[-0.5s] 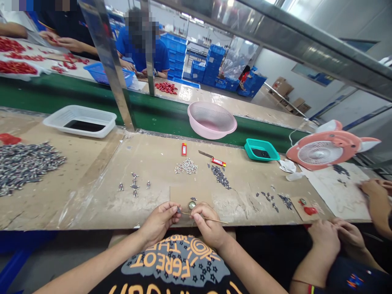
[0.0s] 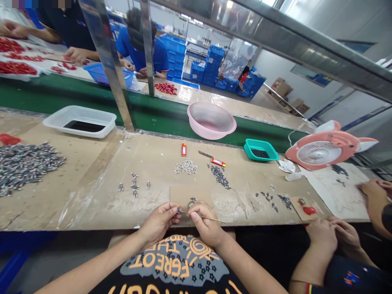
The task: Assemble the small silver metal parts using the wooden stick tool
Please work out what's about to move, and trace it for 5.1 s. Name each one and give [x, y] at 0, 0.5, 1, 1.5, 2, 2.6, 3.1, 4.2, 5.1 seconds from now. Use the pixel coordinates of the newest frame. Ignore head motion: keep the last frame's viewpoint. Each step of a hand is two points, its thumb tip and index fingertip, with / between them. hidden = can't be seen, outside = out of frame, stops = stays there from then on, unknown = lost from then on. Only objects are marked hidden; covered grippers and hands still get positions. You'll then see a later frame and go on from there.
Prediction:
thin wooden stick: [204, 217] [209, 216] [183, 182] [179, 177] [186, 207] [183, 207] [180, 209] [183, 214] [184, 218]
small dark gray part: [179, 211] [178, 209] [176, 210] [173, 207] [165, 199] [167, 202] [167, 205] [167, 206] [169, 210]
small silver metal part: hidden hidden hidden hidden [170, 200] [169, 203] [168, 204] [169, 207] [171, 210]
left hand: [179, 208]/[179, 208] [177, 207]/[178, 207] [174, 207]/[175, 206] [171, 206]/[172, 205] [163, 200]/[164, 196] [164, 204]/[166, 199] [166, 208]/[167, 202] [166, 209]/[165, 204] [166, 211]/[167, 209]
right hand: [194, 213]/[190, 217] [199, 212]/[193, 214] [182, 176]/[181, 175] [177, 169]/[177, 171] [174, 201]/[173, 201] [173, 204]/[172, 202] [173, 206]/[170, 203] [172, 211]/[171, 209] [175, 212]/[174, 212]

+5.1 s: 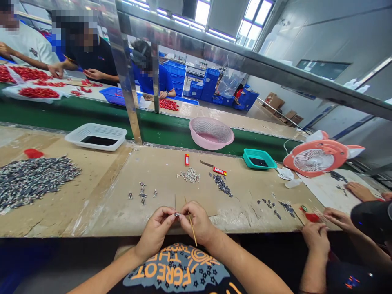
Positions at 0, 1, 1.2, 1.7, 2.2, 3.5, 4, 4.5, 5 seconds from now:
thin wooden stick: [191, 223] [190, 224] [190, 222] [215, 214] hidden [181, 172] [189, 171] [190, 168] [191, 172]
flat metal blade: [207, 164] [207, 164] [207, 164] [207, 164] [207, 164] hidden [211, 161] [200, 167] [200, 167]
left hand: [175, 216]/[175, 214] [175, 218]/[175, 216] [174, 217]/[174, 215] [149, 195]/[150, 193] [171, 211]/[173, 214] [185, 173]/[187, 173] [191, 171]/[192, 167] stops
right hand: [182, 217]/[182, 217] [181, 219]/[180, 216] [182, 218]/[181, 216] [207, 208]/[206, 206] [221, 206]/[215, 194] unknown

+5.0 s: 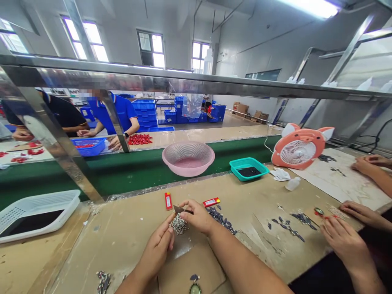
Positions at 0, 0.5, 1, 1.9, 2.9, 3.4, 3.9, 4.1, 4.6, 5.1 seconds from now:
flat metal blade: [182, 210] [181, 207] [189, 202] [204, 187] [201, 189] [184, 211] [186, 206] [197, 195] [184, 213] [189, 206]
right hand: [181, 216]/[179, 208] [181, 212]/[179, 211] [185, 208]/[184, 204] [197, 192]/[196, 199] [195, 196]/[195, 202] [182, 216]/[185, 217] [186, 208]/[189, 210] [193, 199]/[194, 204] [180, 218]/[183, 218] [186, 210]/[188, 211]

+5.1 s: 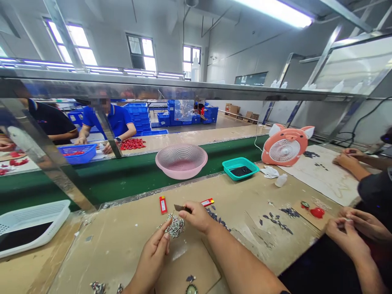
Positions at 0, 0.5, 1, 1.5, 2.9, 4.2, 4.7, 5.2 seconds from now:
thin wooden stick: [166, 229] [165, 229] [167, 228] [167, 229] [164, 228] [227, 240] [230, 242] [225, 257]
flat metal blade: [182, 208] [177, 215] [180, 212] [178, 215] [187, 200] [177, 197] stops
left hand: [169, 233]/[170, 219] [168, 230]/[170, 220] [169, 231]/[172, 220] [169, 232]/[172, 222] [167, 228]/[171, 218] outside outside outside
right hand: [179, 212]/[182, 214] [175, 218]/[177, 218] [177, 217]/[179, 217] [174, 222]/[175, 219] [184, 204]/[185, 205] [227, 230]/[226, 227] [229, 237]/[229, 229] [216, 244]/[215, 237]

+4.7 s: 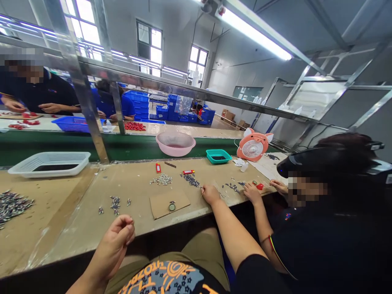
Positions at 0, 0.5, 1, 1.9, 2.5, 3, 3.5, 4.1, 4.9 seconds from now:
thin wooden stick: [202, 194] [196, 196] [177, 229] [182, 208] [182, 207] [179, 205] [180, 208] [187, 210] [178, 207]
small dark gray part: hidden hidden [167, 213] [158, 211] [160, 212] [160, 212] [161, 212] [158, 210] [158, 210]
left hand: [135, 224]/[131, 224] [141, 237]/[142, 231] [167, 215]/[168, 212] [157, 209]/[158, 210] [158, 209]/[159, 210] [158, 209]/[160, 211] [158, 209]/[160, 212] stops
right hand: [201, 191]/[202, 188] [192, 188]/[192, 186] [168, 215]/[169, 212] [176, 207]/[174, 208] [175, 206]/[174, 209] [170, 206]/[167, 210] [168, 209]/[165, 212] [178, 209]/[174, 209] [169, 207]/[164, 212]

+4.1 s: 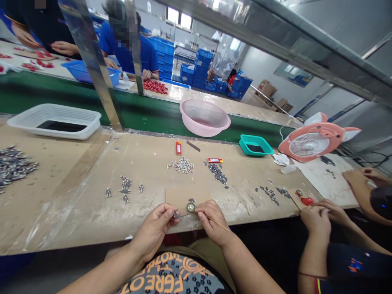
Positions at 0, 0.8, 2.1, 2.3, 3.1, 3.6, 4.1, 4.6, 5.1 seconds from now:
thin wooden stick: [213, 221] [205, 224] [210, 219] [213, 217] [207, 221] [208, 224] [207, 224] [204, 207] [180, 176]
right hand: [200, 215]/[195, 213] [191, 220]/[184, 224] [198, 216]/[192, 218] [199, 210]/[195, 213] [193, 217]/[188, 224] [193, 219]/[188, 227] [191, 219]/[185, 225] [194, 190]/[189, 188] [179, 170]/[179, 170]

